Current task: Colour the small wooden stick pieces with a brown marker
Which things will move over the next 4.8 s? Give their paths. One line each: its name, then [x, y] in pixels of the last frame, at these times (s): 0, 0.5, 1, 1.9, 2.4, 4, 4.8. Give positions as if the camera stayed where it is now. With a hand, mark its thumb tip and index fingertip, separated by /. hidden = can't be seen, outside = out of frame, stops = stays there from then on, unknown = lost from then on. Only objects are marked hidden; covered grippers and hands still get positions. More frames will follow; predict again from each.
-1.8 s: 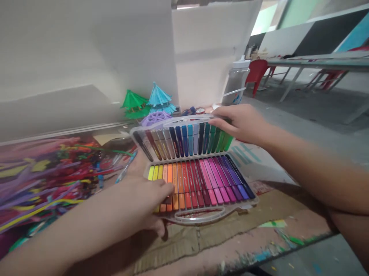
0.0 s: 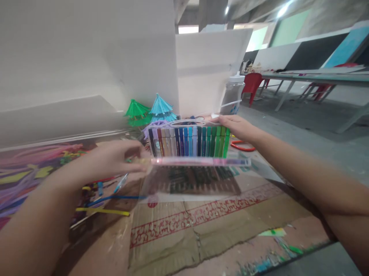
clear plastic case of coloured markers: [193, 152] [194, 164] [194, 160] [187, 149] [183, 146] [180, 120] [25, 179]
brown marker: hidden hidden hidden hidden hidden [148, 147] [156, 161]
right hand: [216, 118]/[205, 125] [215, 117]/[204, 125] [215, 118]/[205, 125] [221, 114]/[203, 132] [213, 138]/[203, 121] [186, 116]/[182, 117] [88, 142]/[98, 161]

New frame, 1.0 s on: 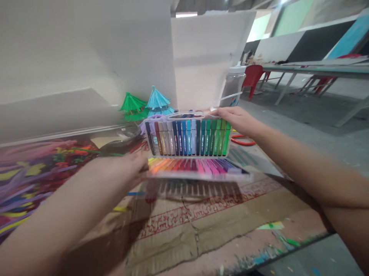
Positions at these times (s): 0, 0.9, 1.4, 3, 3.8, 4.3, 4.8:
clear plastic case of coloured markers: [193, 155] [185, 145] [181, 141] [178, 115] [19, 177] [22, 173] [22, 173]
brown marker: hidden hidden hidden [142, 142] [151, 157] [156, 163] [192, 156]
right hand: [215, 111]/[203, 119] [221, 106]/[201, 126] [212, 132]/[201, 115] [183, 110]/[179, 111] [76, 138]/[90, 157] [144, 143]/[148, 155] [193, 158]/[191, 158]

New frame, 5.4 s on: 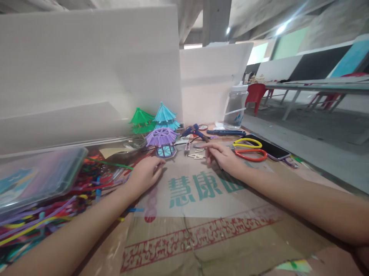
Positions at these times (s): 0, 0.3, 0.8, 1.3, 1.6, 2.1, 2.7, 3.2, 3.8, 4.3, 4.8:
brown marker: [206, 147] [221, 156] [232, 147] [241, 187] [221, 155] [214, 155] [206, 160] [216, 180] [208, 175] [219, 203] [212, 162]
left hand: [164, 167]/[166, 166] [180, 179]/[181, 174] [206, 158]/[202, 156] [176, 166]/[170, 168] [174, 166]/[166, 166] [171, 163]/[166, 167] [173, 163]/[168, 167] [172, 164]/[168, 166] [172, 162]/[170, 164] stops
right hand: [209, 150]/[201, 148] [208, 152]/[213, 149] [217, 143]/[219, 144] [218, 191]/[217, 193] [212, 157]/[214, 154] [206, 157]/[207, 154] [203, 160]/[200, 160] [206, 181]/[205, 177] [199, 196]/[200, 187] [199, 205]/[204, 196] [201, 171]/[203, 164]

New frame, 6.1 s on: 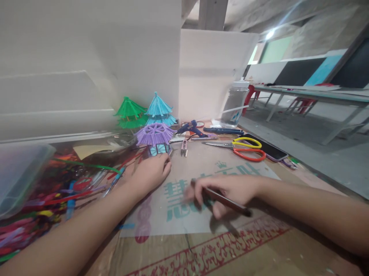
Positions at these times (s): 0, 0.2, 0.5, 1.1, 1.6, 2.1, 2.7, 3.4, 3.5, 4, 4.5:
brown marker: [222, 199] [218, 167] [253, 249] [224, 156] [217, 170] [224, 161] [221, 162] [209, 183] [210, 180] [213, 169] [215, 154]
bunch of small wooden stick pieces: hidden hidden hidden [161, 165] [163, 167] hidden hidden [165, 166] [166, 168] [169, 165] [181, 164]
left hand: [169, 163]/[166, 164] [168, 163]/[166, 164] [168, 163]/[167, 164] [179, 197]/[181, 182] [155, 167]/[162, 165] [192, 155]/[189, 156] [185, 163]/[191, 160] [162, 172]/[158, 176] [162, 171]/[159, 176] [163, 169]/[161, 174] [185, 171]/[186, 171]
right hand: [213, 224]/[205, 208] [199, 182]/[201, 175] outside/[220, 263] [203, 163]/[205, 161] [197, 167]/[200, 160] [205, 154]/[206, 152] [202, 156]/[202, 155] [190, 168]/[189, 173] [186, 171]/[188, 176] [197, 157]/[198, 159] [182, 167]/[183, 165]

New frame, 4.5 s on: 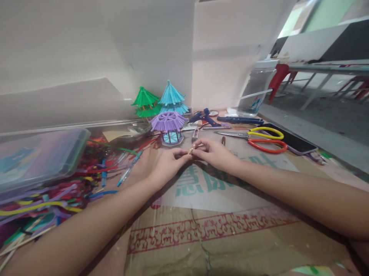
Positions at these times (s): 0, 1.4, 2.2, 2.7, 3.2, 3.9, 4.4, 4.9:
left hand: [194, 157]/[195, 157] [192, 159]/[191, 160] [186, 159]/[183, 161] [190, 158]/[189, 160] [190, 160]/[186, 162] [189, 156]/[186, 158] [189, 156]/[186, 158] [185, 154]/[184, 156]
right hand: [191, 153]/[192, 152] [193, 155]/[191, 156] [194, 154]/[192, 155] [191, 155]/[190, 157] [190, 158]/[188, 160] [191, 157]/[189, 159] [190, 158]/[190, 161] [190, 159]/[191, 163]

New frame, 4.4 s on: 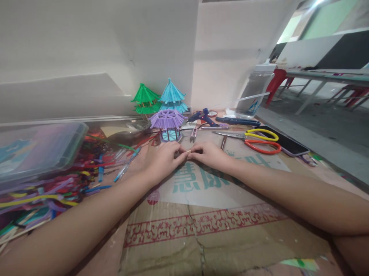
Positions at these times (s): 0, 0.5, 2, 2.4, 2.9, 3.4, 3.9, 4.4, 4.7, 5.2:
left hand: [187, 154]/[184, 156] [183, 152]/[182, 154] [183, 151]/[189, 149] [187, 153]/[187, 153] [187, 153]/[186, 155] [183, 149]/[183, 149] [173, 152]/[172, 154] [181, 153]/[181, 155] [183, 153]/[184, 154] [184, 154]/[184, 155]

